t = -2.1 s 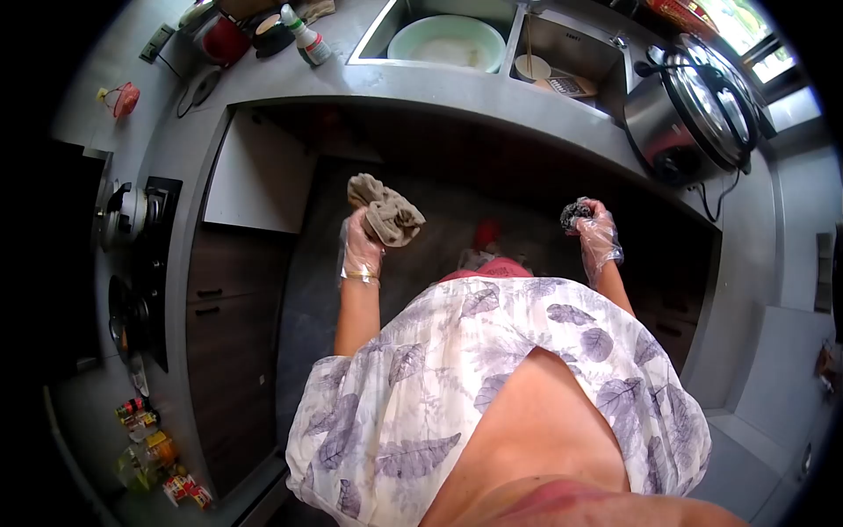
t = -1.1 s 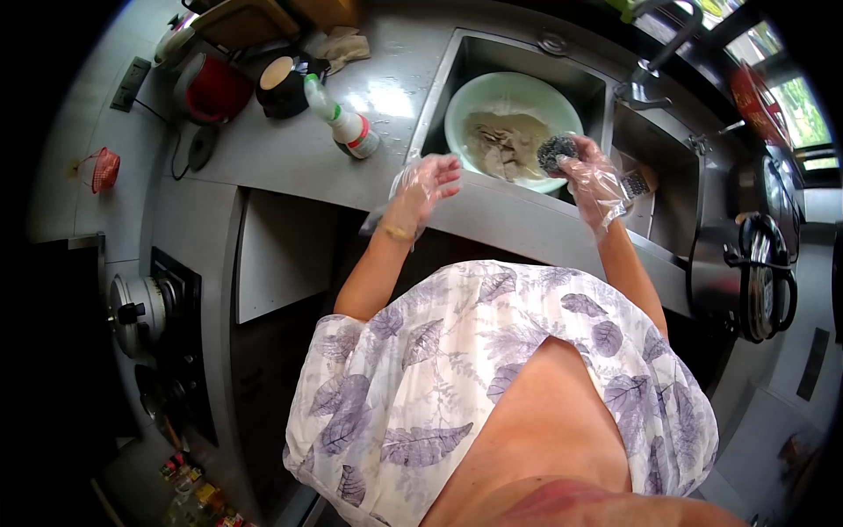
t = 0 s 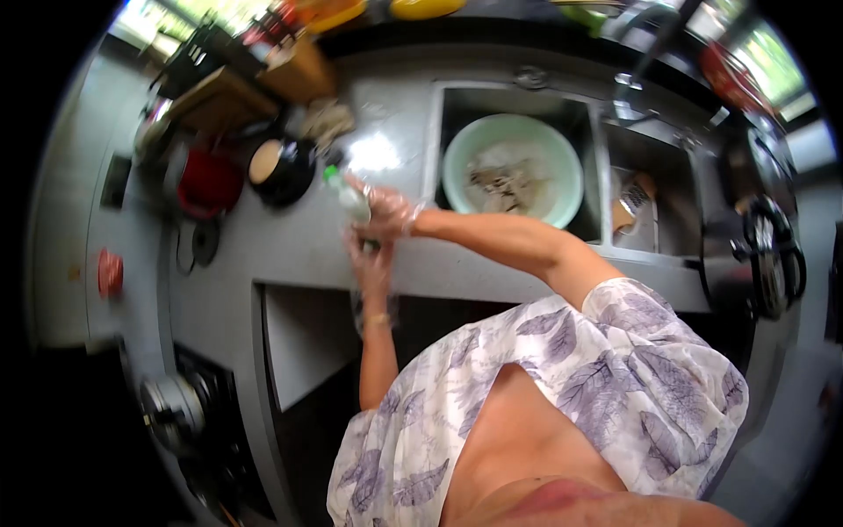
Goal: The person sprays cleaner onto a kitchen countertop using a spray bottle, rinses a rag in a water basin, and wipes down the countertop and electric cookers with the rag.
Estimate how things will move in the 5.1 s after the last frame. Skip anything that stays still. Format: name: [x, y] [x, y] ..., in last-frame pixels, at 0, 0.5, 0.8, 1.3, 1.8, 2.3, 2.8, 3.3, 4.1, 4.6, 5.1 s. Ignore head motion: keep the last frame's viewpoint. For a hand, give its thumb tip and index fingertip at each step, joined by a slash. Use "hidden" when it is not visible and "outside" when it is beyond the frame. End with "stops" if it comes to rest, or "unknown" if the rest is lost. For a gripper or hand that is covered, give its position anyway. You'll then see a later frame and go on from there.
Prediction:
white and green spray bottle: [356, 207] [626, 268] [699, 393] [733, 413] [768, 379] [786, 324] [790, 297] [794, 293] [775, 384] [774, 368] [769, 354]
left hand: [386, 238]/[357, 220] [644, 284]/[655, 308] [702, 384]/[699, 405] [712, 351]/[705, 358] [708, 283]/[704, 286] [712, 285]/[707, 283] [714, 300]/[711, 299] [722, 298]/[723, 302] unknown
right hand: [354, 227]/[348, 173] [662, 309]/[690, 286] [728, 416]/[754, 417] [747, 416]/[761, 410] [783, 371]/[788, 368] [802, 309]/[802, 304] [803, 281]/[801, 283] [807, 275]/[806, 276] [790, 372]/[792, 368] [787, 361]/[788, 360] [779, 357]/[781, 353]

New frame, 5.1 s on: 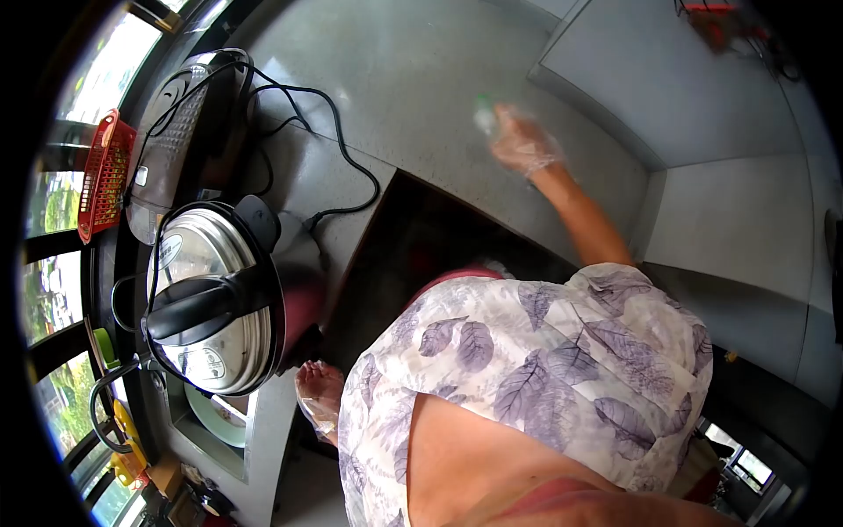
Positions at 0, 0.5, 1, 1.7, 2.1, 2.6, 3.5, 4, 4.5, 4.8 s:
white and green spray bottle: [501, 132] [455, 177] [574, 265] [588, 208] [578, 211] [499, 315] outside outside outside outside
left hand: [302, 367]/[306, 365] [313, 401]/[315, 398] [325, 391]/[328, 387] [370, 381]/[374, 379] [362, 374]/[366, 372] [371, 410]/[374, 409] outside [275, 509]/[268, 509] [225, 520]/outside [224, 518]/outside
right hand: [501, 132]/[496, 121] [438, 153]/[436, 140] [556, 240]/[564, 220] [567, 174]/[568, 158] [556, 182]/[560, 166] [470, 280]/[468, 262] outside outside [236, 489]/[214, 483] [263, 418]/[243, 399]

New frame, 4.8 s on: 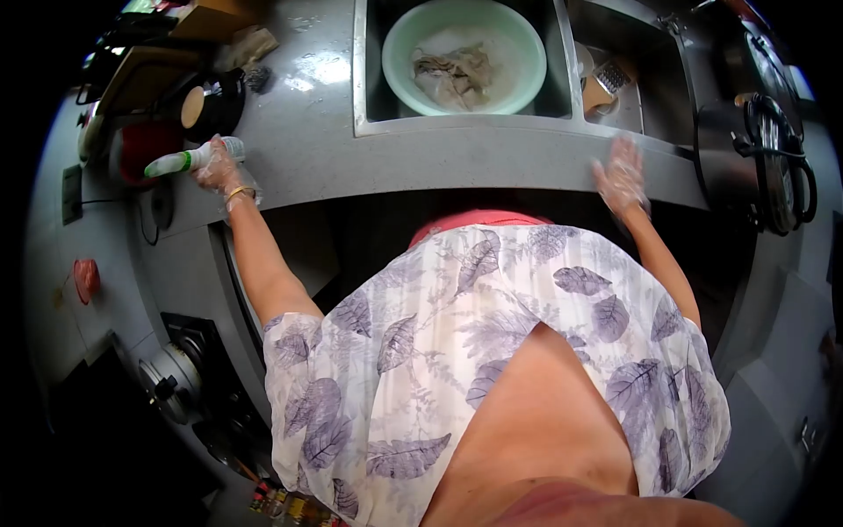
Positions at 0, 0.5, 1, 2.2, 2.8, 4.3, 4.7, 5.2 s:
beige cleaning rag: [454, 74] [454, 74] [454, 74] [499, 121] [539, 115] [508, 125] [517, 125] [523, 111]
white and green spray bottle: [200, 158] [222, 177] stops
left hand: [220, 135]/[201, 157] [291, 149]/[258, 166] [446, 126]/[419, 108] [502, 101]/[468, 89] [555, 129]/[539, 132] [480, 93]/[465, 88] [504, 147]/[501, 127] [503, 108]/[503, 99]
right hand: [591, 162]/[613, 134] [421, 152]/[412, 117] [531, 132]/[537, 100] [556, 131]/[543, 150] [544, 108]/[523, 109] [548, 119]/[541, 131] [540, 135]/[549, 131] [545, 100]/[511, 114]

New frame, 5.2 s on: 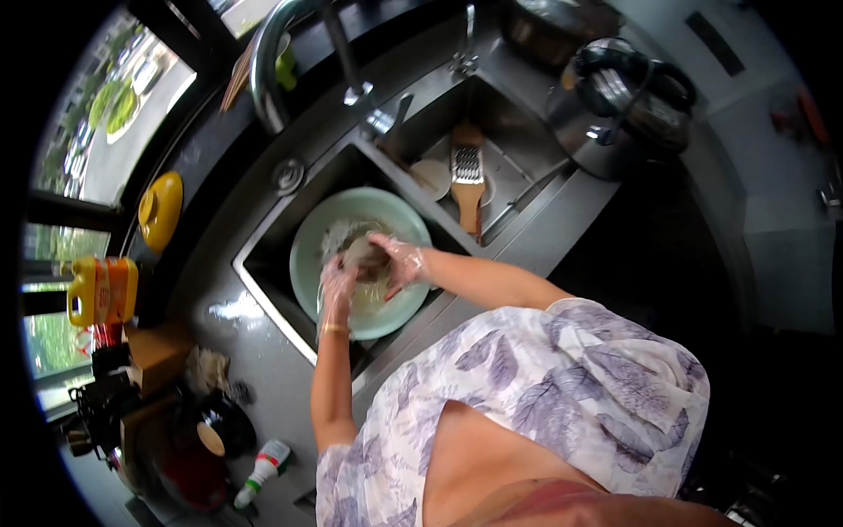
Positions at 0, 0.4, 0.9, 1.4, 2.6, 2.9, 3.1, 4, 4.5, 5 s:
beige cleaning rag: [365, 256] [341, 262] [341, 264] [348, 278] [333, 263] [341, 288] [345, 283] [345, 259] [350, 258] [351, 264]
left hand: [354, 267]/[351, 257] [316, 271]/[326, 250] [312, 258]/[333, 246] [323, 250]/[324, 241] [311, 249]/[303, 230] [336, 265]/[328, 231] [338, 251]/[338, 236] [328, 234]/[330, 229] [325, 244]/[338, 245] [329, 257]/[338, 246]
right hand: [368, 234]/[368, 257] [344, 228]/[333, 253] [337, 238]/[329, 253] [335, 272]/[339, 280] [336, 276]/[329, 276] [342, 298]/[324, 302] [345, 299]/[339, 294] [351, 268]/[350, 260] [367, 262]/[368, 246] [351, 241]/[355, 257]

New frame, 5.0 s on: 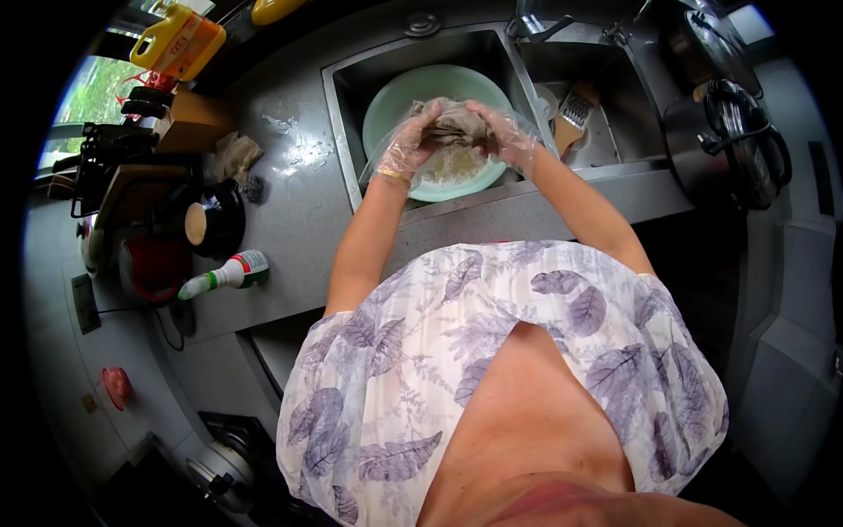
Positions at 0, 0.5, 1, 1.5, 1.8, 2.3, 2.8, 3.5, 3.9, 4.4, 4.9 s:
beige cleaning rag: [453, 125] [445, 136] [483, 104] [540, 128] [556, 145] [626, 196] [633, 249] [643, 152] [649, 151] [679, 245] [693, 307]
left hand: [439, 105]/[450, 103] [432, 100]/[434, 97] [408, 115]/[405, 97] [485, 103]/[504, 88] [501, 80]/[516, 54] [585, 146]/[585, 144] [631, 221]/[632, 220] [648, 172]/[655, 173] [664, 173]/[667, 176] [688, 266]/[681, 266] [691, 308]/[702, 310]
right hand: [469, 104]/[460, 122] [455, 134]/[452, 113] [529, 72]/[515, 58] [565, 146]/[556, 98] [616, 162]/[615, 156] [668, 215]/[660, 216] [684, 284]/[676, 284] [622, 182]/[630, 176] [650, 304]/[652, 307] [624, 384]/[625, 387] [559, 420]/[560, 422]

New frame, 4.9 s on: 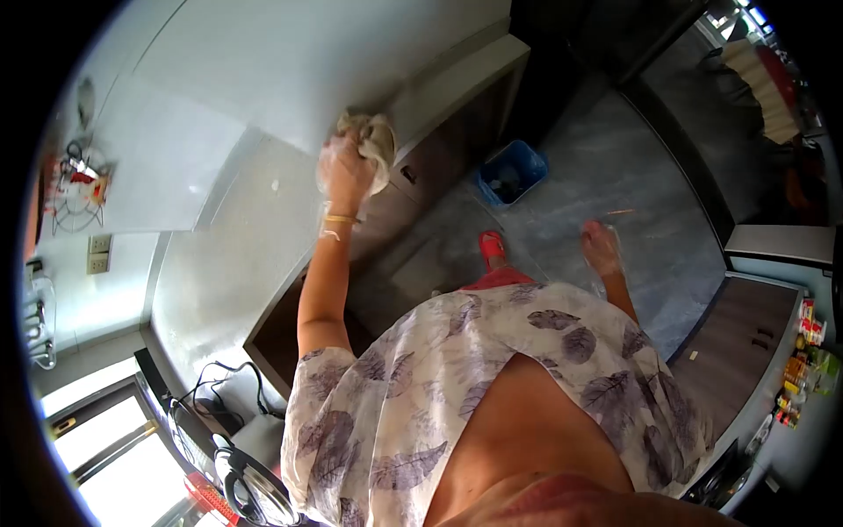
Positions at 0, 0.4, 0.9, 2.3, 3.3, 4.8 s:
beige cleaning rag: [366, 148] [410, 132] [509, 64] [318, 234] [410, 121] [283, 197]
left hand: [370, 151]/[359, 128] [442, 121]/[420, 114] [540, 72]/[544, 57] [309, 214]/[305, 224] [444, 102]/[431, 96] [309, 186]/[293, 169]
right hand: [585, 234]/[585, 229] [590, 250]/[590, 250] [599, 249]/[598, 241] [638, 199]/[633, 192] [569, 122]/[564, 117] [374, 137]/[370, 124]

